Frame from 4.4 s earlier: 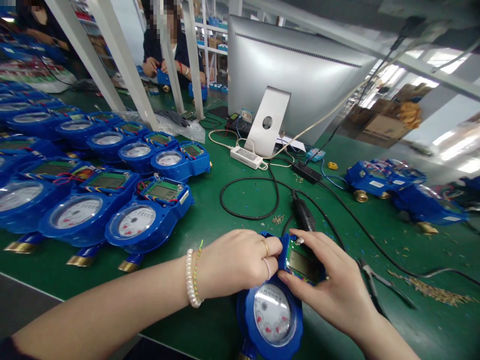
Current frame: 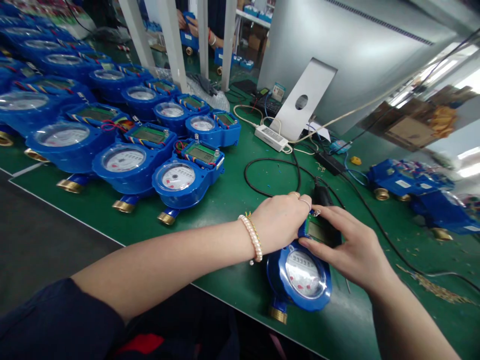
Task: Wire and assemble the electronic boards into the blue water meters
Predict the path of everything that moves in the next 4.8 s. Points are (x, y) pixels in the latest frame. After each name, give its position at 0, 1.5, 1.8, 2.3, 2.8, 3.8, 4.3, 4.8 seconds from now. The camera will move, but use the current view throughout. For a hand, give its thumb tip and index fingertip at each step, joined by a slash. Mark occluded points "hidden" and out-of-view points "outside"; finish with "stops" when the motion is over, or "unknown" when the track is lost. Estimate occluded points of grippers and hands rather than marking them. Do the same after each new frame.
green LCD circuit board in blue tray: (319, 230) (319, 228) (321, 229) (327, 225) (327, 232) (327, 233) (333, 231) (334, 230)
left hand: (296, 222)/(304, 210) (294, 230)/(313, 213) (307, 239)/(314, 211) (314, 238)/(315, 208) (311, 229)/(311, 212) (299, 233)/(305, 227) (301, 232)/(309, 240) (306, 234)/(299, 233)
right hand: (302, 238)/(307, 208) (303, 237)/(307, 208) (306, 238)/(310, 210) (316, 235)/(317, 209) (311, 238)/(317, 211) (313, 239)/(318, 214) (320, 239)/(325, 213) (320, 237)/(326, 211)

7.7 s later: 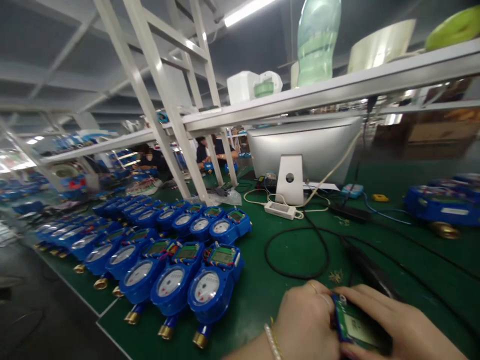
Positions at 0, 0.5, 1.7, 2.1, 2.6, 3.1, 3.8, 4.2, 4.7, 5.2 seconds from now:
green LCD circuit board in blue tray: hidden (357, 329) (358, 329) (360, 333) (353, 333) (362, 340) (363, 338) (368, 342) stops
left hand: (342, 340)/(342, 325) (317, 320)/(330, 318) (321, 311)/(331, 302) (322, 316)/(335, 307) (317, 318)/(328, 305) (320, 312)/(330, 317) (358, 353)/(344, 304) (358, 354)/(344, 305) (359, 354)/(344, 305) outside/(350, 305)

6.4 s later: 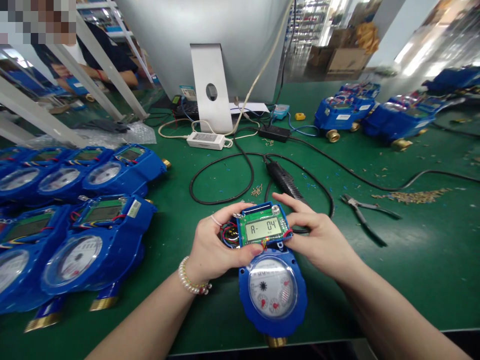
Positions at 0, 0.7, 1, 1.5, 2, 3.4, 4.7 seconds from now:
left hand: (262, 250)/(254, 206) (264, 254)/(255, 206) (265, 256)/(255, 207) (268, 256)/(255, 206) (271, 256)/(259, 207) (265, 249)/(258, 207) (270, 257)/(255, 203)
right hand: (275, 236)/(273, 237) (294, 268)/(279, 255) (286, 266)/(268, 250) (276, 240)/(273, 218) (269, 241)/(265, 215) (288, 247)/(278, 246) (280, 248)/(274, 191)

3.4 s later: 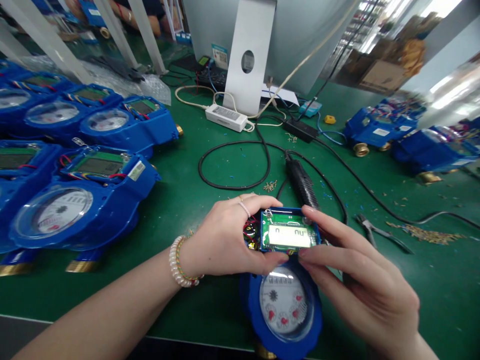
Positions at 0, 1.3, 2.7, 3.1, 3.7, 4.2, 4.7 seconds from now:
blue water meter with white dial: (282, 283) (287, 287) (289, 290) (287, 291) (284, 292) (288, 291) (288, 289)
left hand: (281, 255)/(281, 206) (289, 268)/(284, 201) (284, 268)/(287, 200) (291, 274)/(291, 200) (284, 267)/(290, 204) (283, 272)/(292, 205) (283, 274)/(293, 206)
right hand: (309, 261)/(301, 257) (306, 261)/(319, 194) (302, 274)/(304, 277) (296, 276)/(294, 273) (313, 293)/(300, 277) (309, 261)/(301, 263) (309, 262)/(297, 264)

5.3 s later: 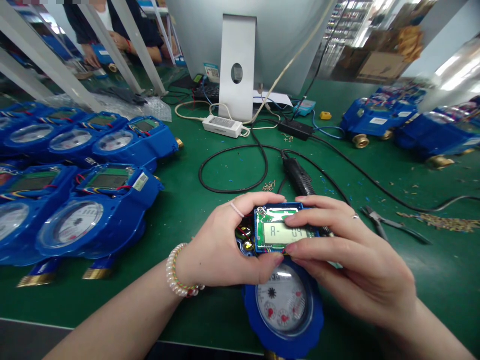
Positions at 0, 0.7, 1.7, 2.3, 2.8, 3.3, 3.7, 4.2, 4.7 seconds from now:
right hand: (303, 250)/(290, 253) (302, 250)/(288, 254) (303, 251)/(291, 254) (304, 256)/(295, 249) (296, 258)/(291, 251) (293, 254)/(288, 251) (294, 255)/(288, 249) (294, 253)/(290, 251) (295, 250)/(295, 259)

